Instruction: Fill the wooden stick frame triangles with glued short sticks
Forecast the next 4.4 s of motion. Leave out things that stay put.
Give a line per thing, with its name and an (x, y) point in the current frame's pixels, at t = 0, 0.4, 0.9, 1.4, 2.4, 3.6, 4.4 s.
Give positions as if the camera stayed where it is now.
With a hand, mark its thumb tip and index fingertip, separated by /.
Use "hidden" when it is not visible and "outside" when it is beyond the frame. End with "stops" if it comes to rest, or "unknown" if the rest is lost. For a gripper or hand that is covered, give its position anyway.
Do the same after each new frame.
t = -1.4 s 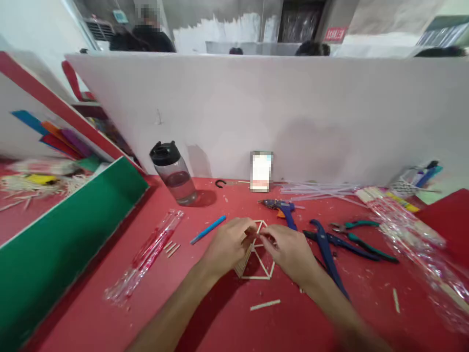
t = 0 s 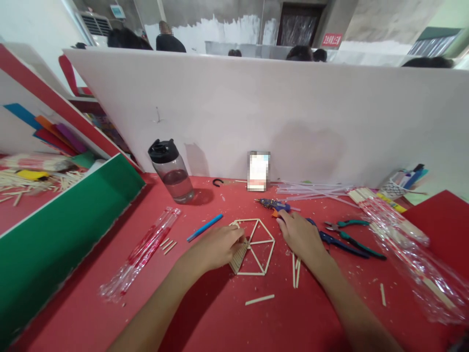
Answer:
blue hot glue gun: (278, 207) (292, 204) (303, 218) (285, 236) (276, 262) (277, 262) (280, 262)
right hand: (280, 220)/(279, 216) (293, 215)/(294, 211) (307, 243)/(299, 234) (281, 246)/(278, 255) (270, 266)/(281, 274) (273, 268)/(280, 274) (276, 266)/(287, 273)

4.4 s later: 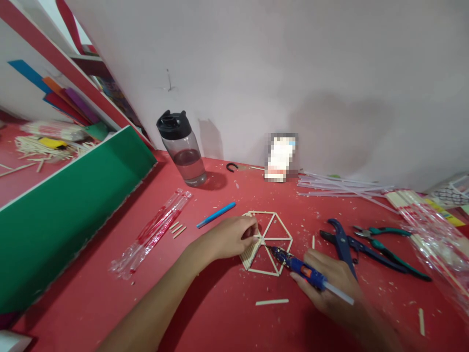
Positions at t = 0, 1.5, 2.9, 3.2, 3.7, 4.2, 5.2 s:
blue hot glue gun: (300, 268) (301, 268) (308, 267) (344, 240) (306, 203) (295, 200) (298, 201)
tiny wooden stick piece: (256, 237) (257, 236) (257, 236) hidden hidden hidden (266, 239)
left hand: (258, 238)/(254, 239) (258, 239)/(255, 239) (258, 240)/(254, 238) (257, 239)/(254, 238) (251, 246)/(251, 246) (256, 241)/(255, 243) (261, 238)/(259, 242)
right hand: (293, 270)/(306, 279) (295, 273)/(304, 282) (302, 272)/(302, 281) (341, 256)/(328, 259) (301, 221)/(303, 225) (296, 213)/(298, 205) (271, 238)/(269, 242)

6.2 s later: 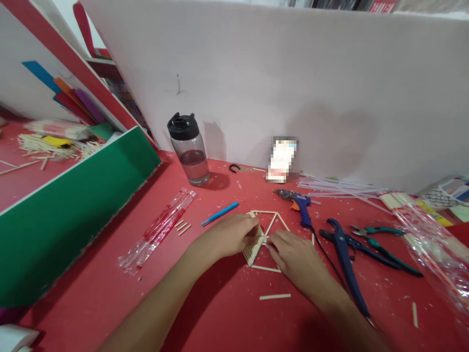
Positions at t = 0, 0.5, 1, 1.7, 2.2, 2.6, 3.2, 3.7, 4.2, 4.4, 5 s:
right hand: (272, 245)/(271, 250) (270, 243)/(270, 249) (269, 243)/(269, 250) (280, 252)/(267, 249) (277, 251)/(265, 247) (270, 245)/(266, 245) (269, 245)/(266, 252) (272, 244)/(265, 245) (269, 244)/(266, 253) (269, 245)/(265, 253) (280, 251)/(266, 248)

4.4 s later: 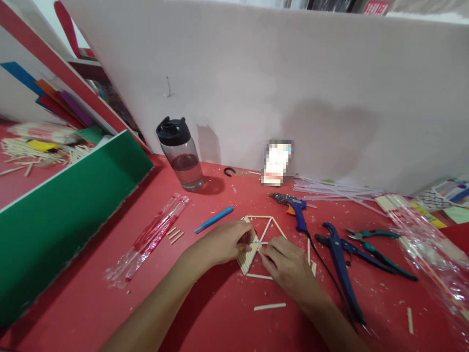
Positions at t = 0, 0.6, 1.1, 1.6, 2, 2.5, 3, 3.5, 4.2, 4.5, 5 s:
wooden stick: (270, 307) (270, 307) (270, 307) (270, 307) (270, 307) (270, 307) (270, 307) (270, 307) (272, 306) (278, 284) (273, 243)
left hand: (249, 249)/(248, 246) (250, 249)/(248, 246) (250, 249)/(248, 246) (249, 249)/(248, 246) (248, 248)/(248, 246) (242, 241)/(240, 243) (234, 245)/(234, 248) (232, 244)/(233, 249) (253, 306)/(256, 313) (261, 292)/(262, 293) (272, 256)/(266, 262)
right hand: (264, 252)/(260, 260) (275, 258)/(260, 255) (275, 255)/(261, 250) (265, 251)/(262, 257) (264, 251)/(262, 259) (290, 236)/(284, 237) (328, 249)/(325, 253) (320, 265)/(313, 264) (299, 298)/(288, 294) (294, 290)/(286, 291) (275, 251)/(276, 252)

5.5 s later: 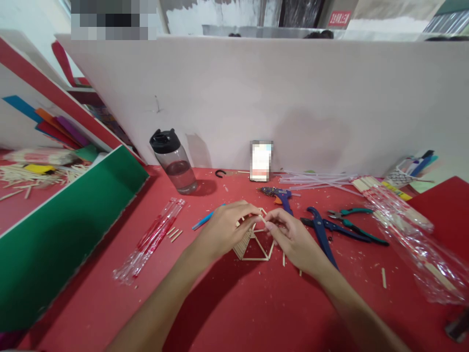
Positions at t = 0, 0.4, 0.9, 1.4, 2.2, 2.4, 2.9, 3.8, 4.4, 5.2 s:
wooden stick: (260, 218) (260, 220) (256, 237) (256, 239) (254, 238) (254, 238) (255, 238) (256, 239) (258, 240) (260, 239)
left hand: (259, 217)/(260, 220) (255, 216)/(254, 220) (243, 234)/(242, 236) (239, 239)/(241, 237) (238, 239)/(244, 238) (243, 239)/(245, 239) (241, 240)/(246, 237) (245, 238)/(247, 239) (252, 239)/(247, 238) unknown
right hand: (265, 222)/(264, 227) (265, 224)/(263, 226) (264, 237)/(261, 241) (262, 237)/(259, 243) (262, 236)/(259, 244) (261, 237)/(259, 243) (262, 238)/(259, 244) (261, 238)/(258, 244) (260, 238)/(257, 241) (202, 231)/(199, 222)

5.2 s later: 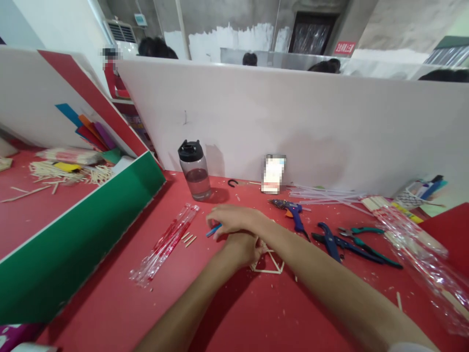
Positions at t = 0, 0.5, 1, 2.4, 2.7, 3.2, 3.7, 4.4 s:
blue pen: (216, 229) hidden hidden (293, 248) stops
right hand: (216, 238)/(213, 229) (224, 221)/(218, 222) (236, 225)/(226, 211) (276, 246)/(277, 248) (275, 250)/(276, 254) stops

